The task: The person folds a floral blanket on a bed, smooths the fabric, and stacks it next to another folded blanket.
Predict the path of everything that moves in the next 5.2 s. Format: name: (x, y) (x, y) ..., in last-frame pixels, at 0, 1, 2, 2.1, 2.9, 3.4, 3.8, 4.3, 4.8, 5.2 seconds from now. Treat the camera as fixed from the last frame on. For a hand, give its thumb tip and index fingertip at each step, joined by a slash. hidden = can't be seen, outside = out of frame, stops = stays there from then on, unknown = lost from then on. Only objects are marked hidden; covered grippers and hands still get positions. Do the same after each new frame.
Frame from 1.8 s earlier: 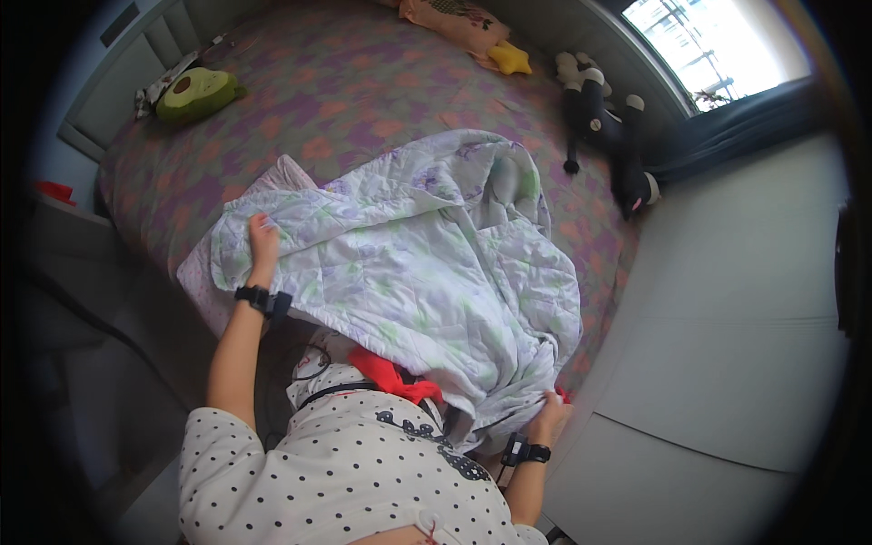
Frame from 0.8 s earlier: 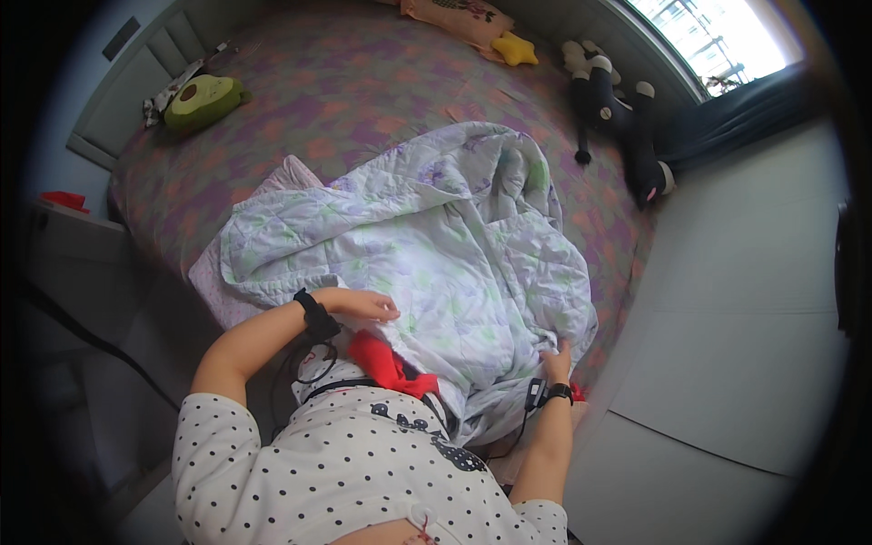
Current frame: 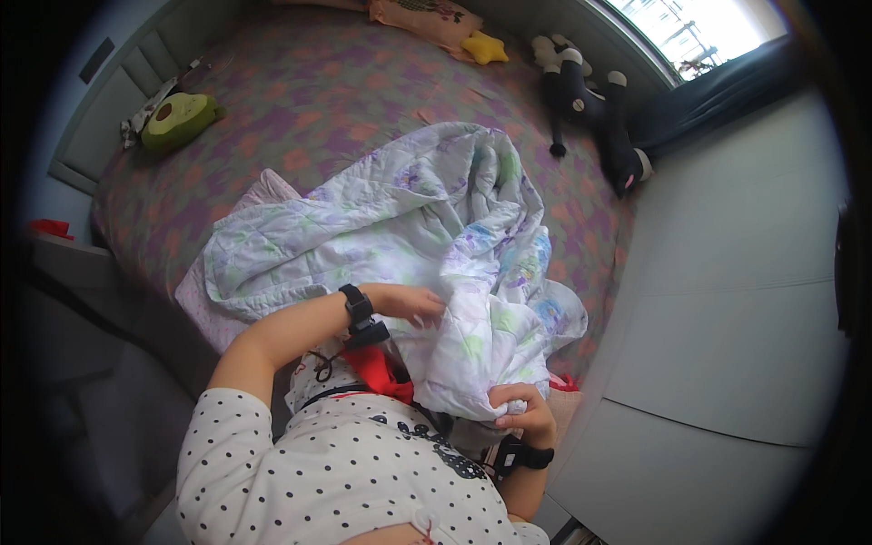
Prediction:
white floral quilted blanket: (429, 259) (461, 261) (433, 277) (434, 278) (433, 291) (429, 267) (423, 264) (425, 262) (465, 260) (419, 236)
left hand: (438, 334)/(441, 332) (317, 222)/(318, 218) (421, 274)/(428, 261) (414, 277)/(414, 264) (341, 128)/(339, 130) (432, 259)/(438, 270) (484, 302)/(480, 317) (471, 316)/(482, 315) (456, 35)/(466, 30) (249, 149)/(257, 146)
right hand: (498, 426)/(493, 410) (639, 426)/(636, 414) (574, 395)/(572, 395) (563, 391)/(562, 389) (631, 464)/(626, 459) (536, 384)/(542, 378) (514, 365)/(531, 350) (491, 373)/(491, 363) (666, 460)/(678, 443) (543, 367)/(547, 354)

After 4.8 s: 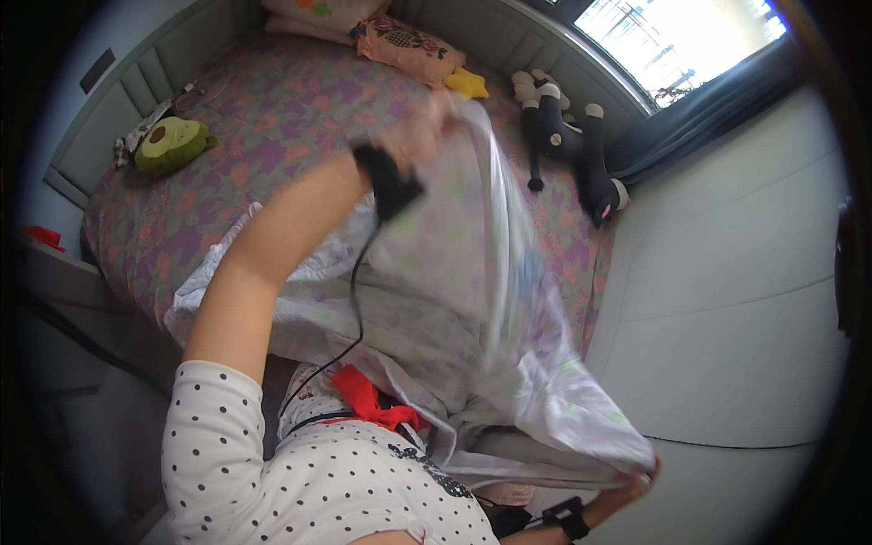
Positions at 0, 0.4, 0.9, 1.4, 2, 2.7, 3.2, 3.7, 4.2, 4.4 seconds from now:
white floral quilted blanket: (443, 300) (401, 275) (378, 270) (389, 270) (421, 279) (408, 290) (403, 291) (402, 286) (403, 278) (402, 275)
left hand: (437, 91)/(447, 84) (242, 186)/(249, 182) (208, 314)/(216, 324) (282, 308)/(288, 313) (367, 310)/(356, 291) (304, 339)/(305, 338) (247, 284)/(252, 281) (261, 315)/(274, 312) (316, 346)/(316, 333) (278, 267)/(286, 275)
right hand: (644, 473)/(655, 456) (518, 394)/(522, 382) (429, 347)/(438, 326) (460, 353)/(468, 345) (450, 383)/(465, 350) (462, 431)/(467, 421) (485, 347)/(491, 333) (447, 374)/(445, 373) (442, 346)/(454, 333) (438, 350)/(448, 338)

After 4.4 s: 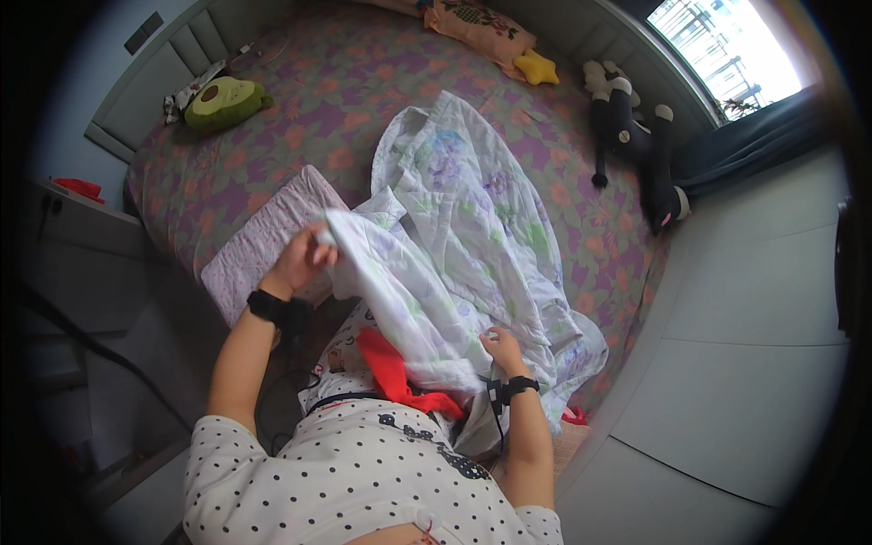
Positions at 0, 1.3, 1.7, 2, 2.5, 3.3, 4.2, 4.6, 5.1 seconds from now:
white floral quilted blanket: (456, 259) (453, 268) (471, 272) (461, 278) (446, 271) (474, 269) (472, 270) (471, 269) (464, 271)
left hand: (326, 238)/(334, 246) (292, 269)/(291, 270) (404, 259)/(397, 257) (378, 197)/(383, 196) (314, 305)/(315, 309) (459, 343)/(446, 335) (451, 340)/(460, 327) (453, 331)/(456, 313) (240, 69)/(239, 64)
right hand: (481, 340)/(493, 328) (562, 383)/(560, 363) (513, 404)/(517, 386) (525, 398)/(526, 385) (507, 387)/(503, 378) (465, 346)/(477, 315) (463, 342)/(471, 335) (466, 346)/(488, 326) (672, 481)/(679, 479)

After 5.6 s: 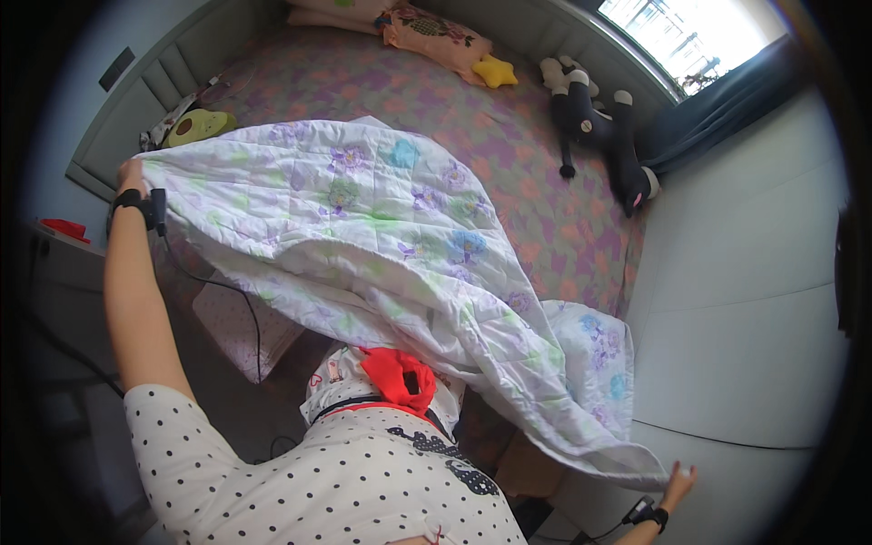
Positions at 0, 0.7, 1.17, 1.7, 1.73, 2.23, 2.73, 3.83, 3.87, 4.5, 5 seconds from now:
white floral quilted blanket: (416, 259) (426, 273) (429, 279) (430, 274) (429, 273) (433, 270) (438, 261) (451, 252) (451, 252) (476, 241) outside
left hand: (137, 157)/(142, 158) (347, 295)/(351, 290) (353, 294)/(356, 287) (357, 278)/(358, 272) (357, 275)/(358, 269) (361, 266)/(368, 257) (365, 256)/(372, 248) (346, 200)/(356, 190) (346, 201)/(356, 191) (376, 124)/(382, 120) unknown
right hand: (681, 468)/(692, 465) (460, 375)/(466, 362) (487, 397)/(492, 394) (504, 392)/(507, 384) (504, 391)/(506, 383) (503, 392)/(504, 384) (531, 386)/(532, 378) (508, 376)/(512, 372) (507, 378)/(512, 373) (621, 339)/(623, 344) unknown

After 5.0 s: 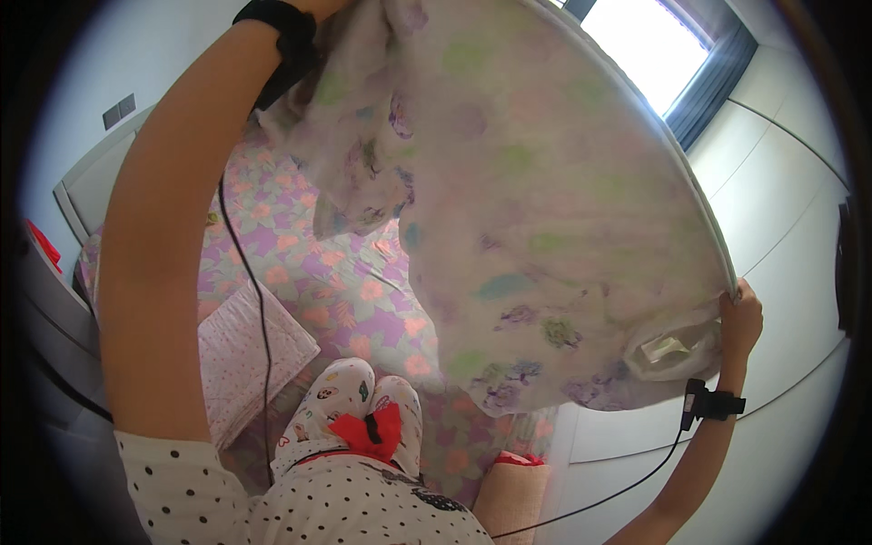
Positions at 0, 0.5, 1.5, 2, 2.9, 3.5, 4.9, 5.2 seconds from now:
white floral quilted blanket: (511, 211) (452, 211) (445, 136) (384, 339) (408, 264) (389, 264) (446, 166) (451, 172)
right hand: (737, 290)/(743, 285) (776, 269)/(781, 268) (802, 246)/(804, 253) (548, 367)/(548, 367) (575, 390)/(584, 378) (669, 400)/(670, 403) (493, 183)/(474, 196) (513, 199)/(487, 204)

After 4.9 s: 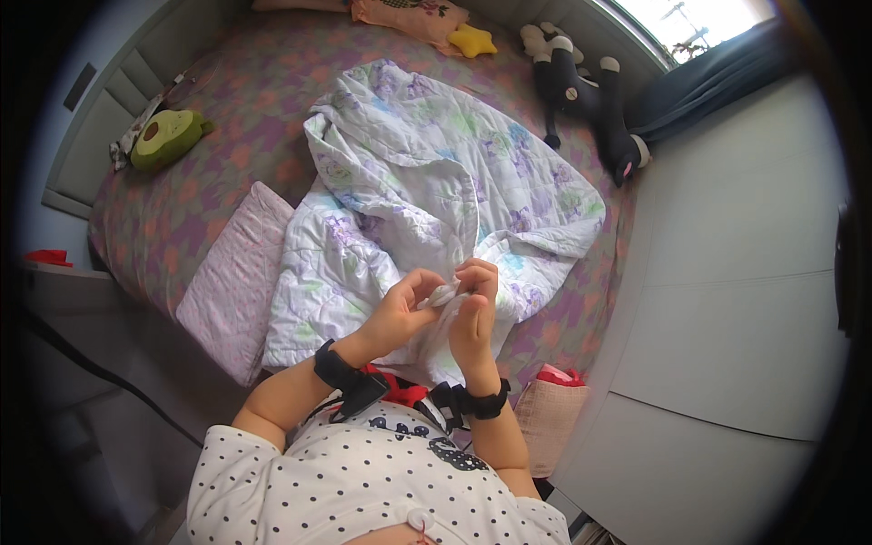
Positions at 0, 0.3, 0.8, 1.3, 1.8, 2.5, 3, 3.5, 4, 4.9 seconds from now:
white floral quilted blanket: (429, 211) (440, 210) (442, 213) (443, 216) (443, 212) (445, 210) (446, 206) (447, 201) (448, 197) (444, 208)
left hand: (444, 312)/(447, 287) (451, 312)/(453, 297) (459, 322)/(466, 310) (460, 322)/(467, 315) (459, 315)/(472, 308) (476, 327)/(484, 313) (472, 318)/(483, 305) (463, 312)/(488, 301) (465, 313)/(479, 280) (463, 302)/(463, 261)
right hand: (480, 297)/(462, 275) (510, 304)/(480, 281) (503, 298)/(491, 302) (505, 305)/(485, 309) (529, 310)/(492, 321) (548, 308)/(505, 319) (536, 310)/(501, 315) (551, 309)/(509, 316) (544, 286)/(507, 292) (524, 270)/(529, 239)

